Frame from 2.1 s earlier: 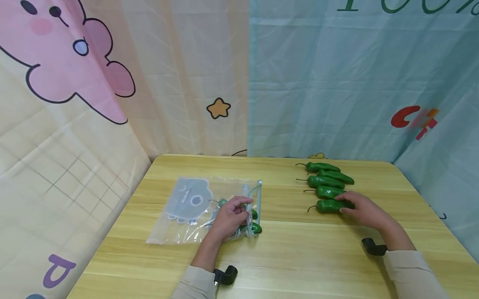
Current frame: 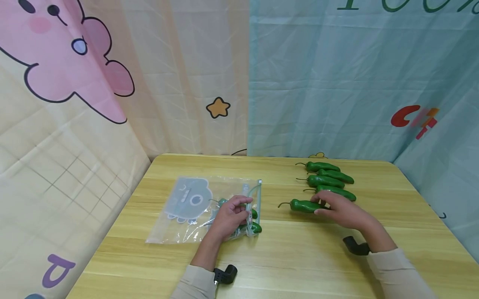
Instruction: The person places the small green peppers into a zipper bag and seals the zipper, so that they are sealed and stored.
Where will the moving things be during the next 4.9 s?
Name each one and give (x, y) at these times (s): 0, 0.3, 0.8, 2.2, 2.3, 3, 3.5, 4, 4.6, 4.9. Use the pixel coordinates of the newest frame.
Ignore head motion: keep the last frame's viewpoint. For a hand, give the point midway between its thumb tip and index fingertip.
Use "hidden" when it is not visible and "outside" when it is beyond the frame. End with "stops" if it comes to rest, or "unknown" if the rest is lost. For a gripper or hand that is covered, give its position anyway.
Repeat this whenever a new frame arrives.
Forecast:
small green pepper: (308, 207) (304, 207) (295, 208) (270, 201) (268, 201) (254, 203) (252, 204) (252, 204) (243, 204) (243, 204)
right hand: (313, 209) (307, 209) (299, 210) (270, 205) (268, 205) (256, 205) (256, 206) (262, 207) (253, 205) (254, 206)

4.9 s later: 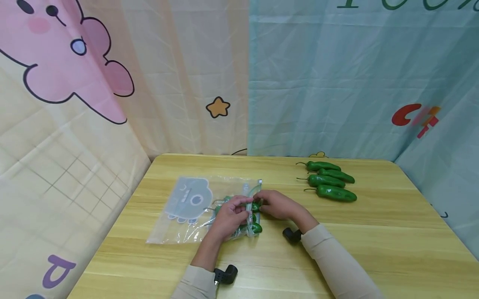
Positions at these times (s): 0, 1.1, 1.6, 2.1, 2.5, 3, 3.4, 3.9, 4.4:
right hand: (254, 206) (252, 208) (264, 201) (288, 195) (309, 195) (327, 195) (331, 194) (339, 195) (342, 196)

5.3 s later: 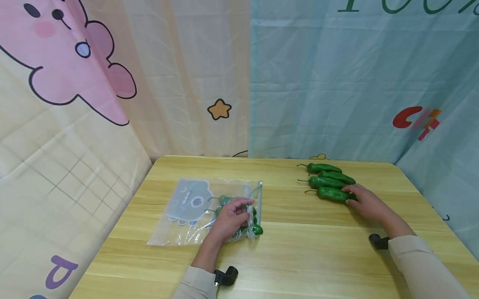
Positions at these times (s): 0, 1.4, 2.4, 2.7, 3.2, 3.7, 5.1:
plump green pepper: (337, 195) (334, 198) (322, 198) (316, 199) (302, 200) (294, 200) (273, 203)
right hand: (344, 197) (343, 199) (329, 200) (322, 200) (310, 202) (300, 202) (274, 202)

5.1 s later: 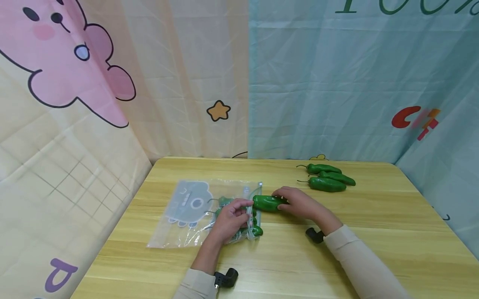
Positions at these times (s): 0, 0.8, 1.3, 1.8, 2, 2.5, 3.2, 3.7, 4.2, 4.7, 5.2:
plump green pepper: (272, 203) (259, 200) (256, 199) (254, 200) (254, 200) (252, 199) (245, 197) (242, 196) stops
right hand: (273, 203) (265, 199) (262, 198) (266, 198) (269, 199) (267, 199) (259, 199) (257, 200) (256, 201) (265, 197) (293, 189)

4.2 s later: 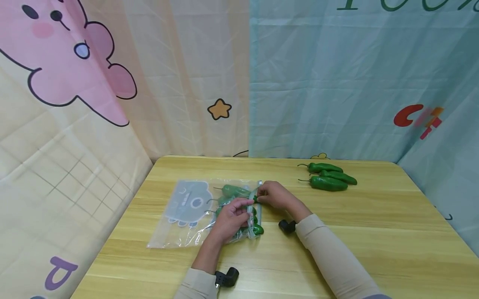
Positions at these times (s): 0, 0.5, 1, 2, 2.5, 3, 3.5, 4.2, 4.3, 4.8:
small green pepper: (329, 183) (329, 183) (329, 183) (328, 183) (328, 183) (327, 184) (327, 183) (324, 186) (323, 187) (320, 192)
right hand: (257, 201) (266, 196) (294, 188) (333, 184) (333, 187) (333, 188) (333, 186) (330, 189) (329, 189) (327, 194)

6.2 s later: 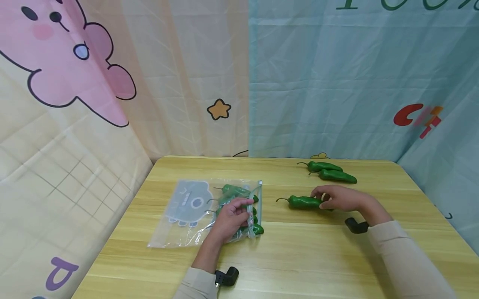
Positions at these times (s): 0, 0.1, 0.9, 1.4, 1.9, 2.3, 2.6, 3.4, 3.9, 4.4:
small green pepper: (307, 203) (305, 204) (296, 209) (289, 213) (283, 214) (277, 215) (271, 214) (259, 214) (251, 215) (245, 215)
small green pepper: (236, 216) (236, 216) (236, 216) (236, 216) (236, 216) (236, 216) (233, 217) (221, 215) (212, 216) (206, 219)
right hand: (315, 204) (314, 204) (305, 209) (297, 213) (290, 215) (284, 216) (279, 216) (266, 216) (259, 216) (255, 215)

